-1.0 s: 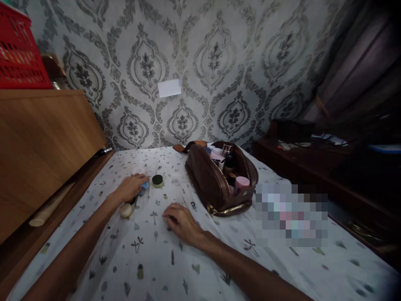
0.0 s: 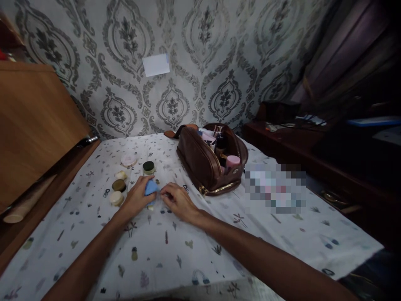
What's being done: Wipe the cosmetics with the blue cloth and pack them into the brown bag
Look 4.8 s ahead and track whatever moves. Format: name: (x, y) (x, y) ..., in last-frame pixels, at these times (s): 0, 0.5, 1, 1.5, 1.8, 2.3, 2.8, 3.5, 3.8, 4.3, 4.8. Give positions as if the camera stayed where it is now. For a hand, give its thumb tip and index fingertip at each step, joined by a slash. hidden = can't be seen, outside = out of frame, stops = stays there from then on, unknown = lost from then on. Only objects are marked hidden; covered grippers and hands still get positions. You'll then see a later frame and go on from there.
blue cloth: (151, 188) (142, 194) (134, 198) (142, 199) (140, 199) (141, 200) (140, 199) (139, 199) (142, 202) (141, 201) (146, 203)
gold cosmetic tube: (135, 185) (156, 206) (153, 203) (159, 202) (159, 204) (158, 207) (160, 204) (157, 204) (159, 200) (155, 202) (156, 196)
left hand: (153, 192)/(154, 177) (148, 182)/(141, 191) (139, 175)/(141, 191) (147, 184)/(147, 193) (144, 181)/(147, 193) (148, 184)/(144, 194) (147, 184)/(145, 193) (143, 181)/(145, 191) (146, 184)/(150, 188) (142, 181)/(141, 196) (150, 187)/(156, 190)
right hand: (163, 197)/(160, 197) (149, 217)/(153, 205) (151, 207)/(150, 200) (149, 211)/(152, 204) (153, 203)/(151, 198) (152, 207)/(151, 196) (153, 198)/(153, 200) (154, 200)/(153, 208) (156, 196)/(155, 207) (151, 208)/(152, 206) (155, 202)/(152, 201)

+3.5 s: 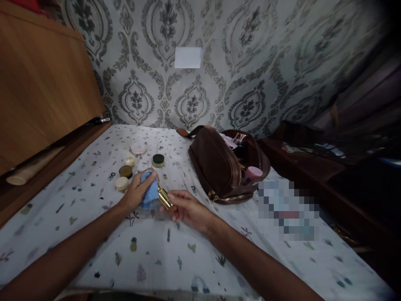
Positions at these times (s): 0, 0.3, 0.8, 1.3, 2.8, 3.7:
blue cloth: (149, 189) (153, 193) (152, 191) (157, 194) stops
gold cosmetic tube: (165, 198) (167, 194) (163, 196) (165, 190) (172, 192) (174, 188)
left hand: (158, 171)/(155, 182) (163, 176)/(162, 181) (158, 172)/(151, 187) (166, 179)/(167, 184) (170, 184)/(166, 192) (162, 175)/(151, 192)
right hand: (168, 194)/(163, 201) (171, 190)/(165, 201) (165, 201)/(162, 200) (170, 196)/(163, 194) (175, 183)/(179, 186) (173, 187)/(174, 188)

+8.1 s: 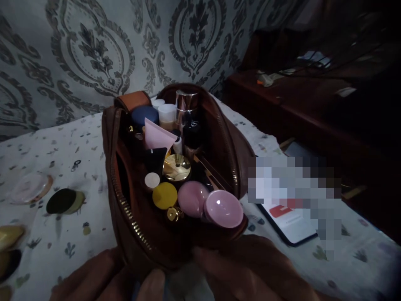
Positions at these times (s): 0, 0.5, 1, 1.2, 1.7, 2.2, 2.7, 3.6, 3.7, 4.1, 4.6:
blue cloth: hidden hidden outside outside outside outside outside (29, 207) (22, 195) (33, 188) (25, 203)
right hand: (207, 277)/(184, 249) (213, 271)/(187, 248) unknown

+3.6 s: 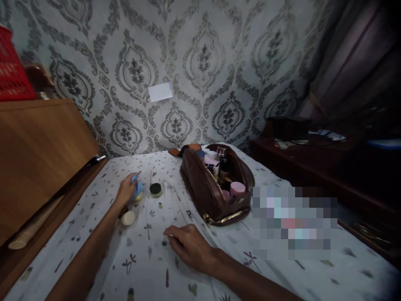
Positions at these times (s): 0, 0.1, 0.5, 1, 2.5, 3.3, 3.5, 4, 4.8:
blue cloth: (137, 186) (133, 181) (135, 180) (140, 182) (139, 212) (150, 220) (151, 225) (149, 231) (154, 237)
pink jar with rose-gold rim: hidden hidden hidden hidden hidden (156, 229) (158, 231) (163, 236) (165, 242)
small pale yellow jar: (138, 197) (138, 197) (138, 197) (138, 197) (150, 200) hidden hidden hidden (134, 214)
left hand: (135, 179)/(140, 175) (133, 176)/(136, 172) (137, 175)/(134, 176) (142, 173)/(138, 177) (141, 198)/(140, 196) (157, 202)/(156, 204) (158, 207)/(154, 215) (158, 212)/(156, 215) (161, 215)/(161, 216)
right hand: (171, 238)/(163, 237) (171, 239)/(163, 237) (169, 242)/(163, 236) (170, 242)/(164, 235) (172, 234)/(167, 233) (165, 244)/(163, 210) (164, 247)/(162, 211) (162, 262)/(156, 216) (164, 246)/(162, 208)

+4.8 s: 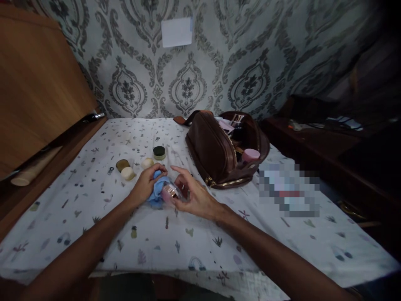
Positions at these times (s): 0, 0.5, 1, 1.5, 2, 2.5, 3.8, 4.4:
blue cloth: (159, 190) (160, 190) (170, 186) (167, 186) (159, 179) (167, 182) (167, 176) (165, 174)
pink jar with rose-gold rim: (170, 194) (173, 187) (179, 175) (179, 176) (176, 179) (179, 178) (178, 180) (180, 173)
left hand: (167, 172)/(166, 174) (161, 174)/(166, 173) (177, 189)/(177, 168) (169, 188)/(175, 172) (159, 169)/(165, 166) (169, 175)/(176, 169) (159, 180)/(165, 188) (175, 183)/(172, 162)
right hand: (170, 197)/(169, 165) (177, 182)/(172, 175) (180, 174)/(177, 168) (174, 187)/(179, 170) (171, 192)/(175, 169) (172, 191)/(176, 170) (174, 192)/(174, 167) (176, 182)/(181, 166)

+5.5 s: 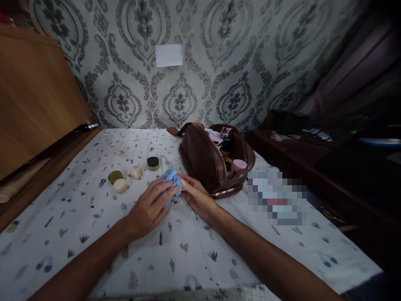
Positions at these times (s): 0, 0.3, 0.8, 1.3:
blue cloth: (171, 183) (160, 185) (162, 186) (160, 193)
left hand: (169, 200)/(180, 187) (158, 186)/(167, 174) (165, 186)/(169, 175) (159, 185)/(162, 173)
right hand: (180, 181)/(173, 175) (181, 183)/(171, 178) (176, 190)/(173, 178) (168, 197)/(177, 173)

